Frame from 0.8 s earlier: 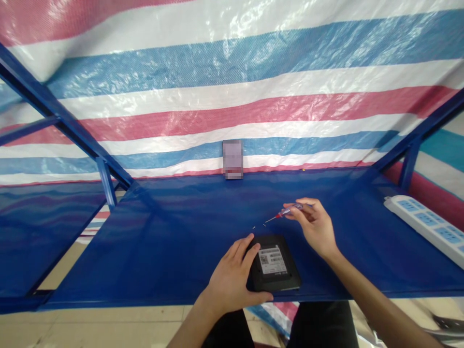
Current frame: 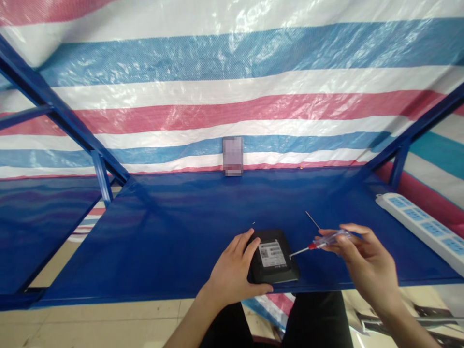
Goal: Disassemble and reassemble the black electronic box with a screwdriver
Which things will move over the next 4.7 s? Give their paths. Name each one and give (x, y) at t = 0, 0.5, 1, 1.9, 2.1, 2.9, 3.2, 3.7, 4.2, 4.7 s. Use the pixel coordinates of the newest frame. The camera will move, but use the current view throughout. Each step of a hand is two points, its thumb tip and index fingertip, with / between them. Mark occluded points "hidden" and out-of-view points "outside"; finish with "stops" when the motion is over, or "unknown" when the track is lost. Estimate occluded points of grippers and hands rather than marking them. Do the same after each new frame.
red-collared clear-handled screwdriver: (318, 245) (322, 255) (321, 257) (319, 260) (319, 260) (290, 219) (275, 213) (285, 229) (284, 250) (281, 252)
tiny silver screw: (291, 256) (292, 266) (291, 266) hidden hidden hidden hidden hidden hidden hidden
tiny silver screw: (253, 223) (253, 223) (253, 223) (253, 223) (253, 223) (253, 223) (254, 222) (261, 237) hidden hidden
right hand: (338, 232)/(341, 229) (342, 244)/(345, 241) (342, 247)/(344, 243) (337, 252)/(344, 249) (332, 249)/(343, 251) (302, 212)/(310, 212) (282, 206)/(290, 205) (298, 218)/(307, 217) (296, 235)/(303, 232) (292, 241)/(302, 238)

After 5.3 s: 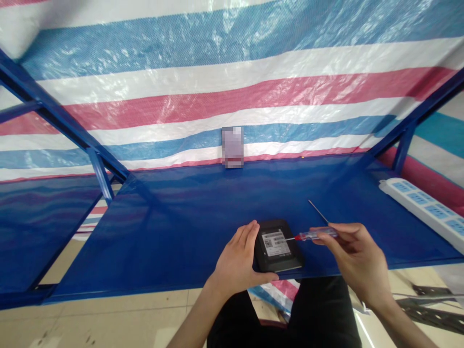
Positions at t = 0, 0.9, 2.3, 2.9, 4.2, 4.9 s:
red-collared clear-handled screwdriver: (305, 236) (303, 221) (319, 243) (317, 246) (288, 248) (271, 246)
left hand: (277, 280)/(260, 225) (269, 278)/(262, 233) (268, 275)/(261, 232) (268, 274)/(262, 232) (270, 276)/(261, 231) (272, 279)/(263, 231)
right hand: (318, 231)/(331, 230) (310, 220)/(315, 212) (324, 240)/(323, 227) (322, 245)/(319, 235) (294, 248)/(290, 242) (277, 245)/(267, 239)

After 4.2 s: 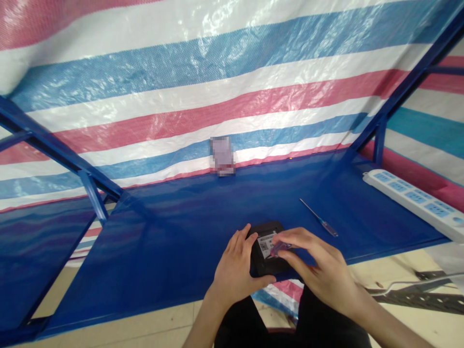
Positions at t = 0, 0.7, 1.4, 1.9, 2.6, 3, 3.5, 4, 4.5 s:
red-collared clear-handled screwdriver: (277, 248) (262, 248) (294, 219) (313, 221) (311, 227) (311, 227) (310, 223) (284, 207) (283, 209)
left hand: (269, 279)/(257, 235) (271, 282)/(258, 234) (270, 281)/(256, 235) (257, 267)/(250, 228) (260, 265)/(250, 227) (259, 267)/(251, 228) (261, 268)/(250, 226) (262, 273)/(251, 228) (259, 275)/(250, 229)
right hand: (283, 248)/(277, 242) (268, 247)/(257, 241) (303, 217)/(312, 211) (329, 211)/(329, 209) (321, 213)/(318, 211) (320, 213)/(318, 210) (316, 211)/(318, 205) (284, 205)/(281, 197) (283, 207)/(281, 200)

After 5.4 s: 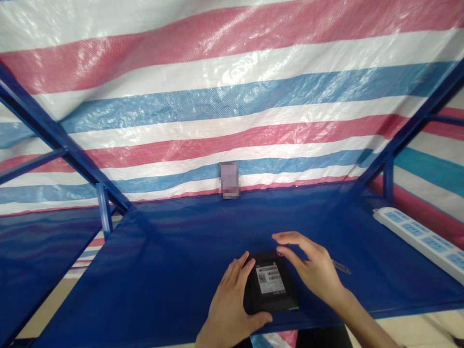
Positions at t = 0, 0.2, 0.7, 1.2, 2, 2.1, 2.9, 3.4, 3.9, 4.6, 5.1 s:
red-collared clear-handled screwdriver: (281, 248) (281, 247) (283, 246) (282, 249) (282, 247) (284, 249) (295, 252) (302, 275) (304, 285) (297, 283) (302, 286)
right hand: (281, 245)/(278, 244) (284, 244)/(276, 236) (288, 242)/(280, 235) (284, 245)/(277, 240) (281, 247)/(275, 236) (278, 247)/(274, 237) (298, 252)/(297, 236) (307, 270)/(304, 257) (311, 283)/(305, 273) (300, 283)/(293, 271) (305, 286)/(302, 284)

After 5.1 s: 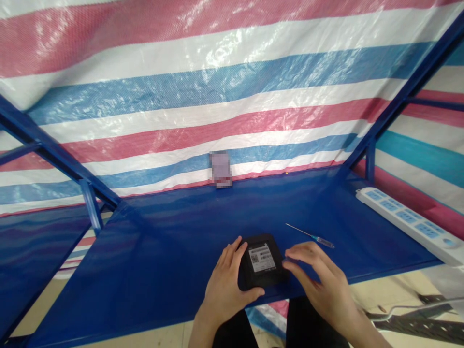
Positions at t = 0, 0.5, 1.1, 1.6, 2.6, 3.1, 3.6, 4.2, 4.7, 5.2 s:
red-collared clear-handled screwdriver: (288, 260) (290, 261) (297, 260) (265, 259) (257, 258) (252, 256) (248, 258) (251, 257) (248, 258) (249, 261)
black electronic box with white label: (262, 260) (262, 260) (262, 260) (262, 261) (261, 261) (261, 262) (259, 261) (257, 267) (259, 266) (259, 262)
right hand: (291, 259)/(288, 258) (296, 257)/(293, 254) (308, 256)/(306, 252) (271, 255)/(265, 252) (260, 259)/(252, 254) (256, 258)/(245, 254) (247, 261)/(236, 254) (250, 258)/(234, 242) (248, 258)/(240, 253) (248, 261)/(237, 255)

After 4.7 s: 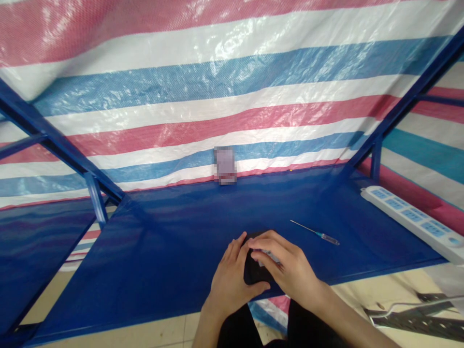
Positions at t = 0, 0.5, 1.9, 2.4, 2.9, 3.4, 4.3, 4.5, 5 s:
red-collared clear-handled screwdriver: (256, 252) (256, 255) (300, 232) stops
green-collared clear-handled screwdriver: (319, 234) (319, 234) (319, 234) (319, 234) (333, 233) (335, 244) (321, 244) (320, 245) (311, 247)
right hand: (256, 252)/(248, 247) (257, 255)/(246, 248) (312, 240)/(316, 241) (335, 237)/(332, 229) (339, 236)/(336, 236) (343, 233)/(340, 228) (327, 238)/(328, 234) (322, 244)/(326, 240) (306, 248)/(307, 243)

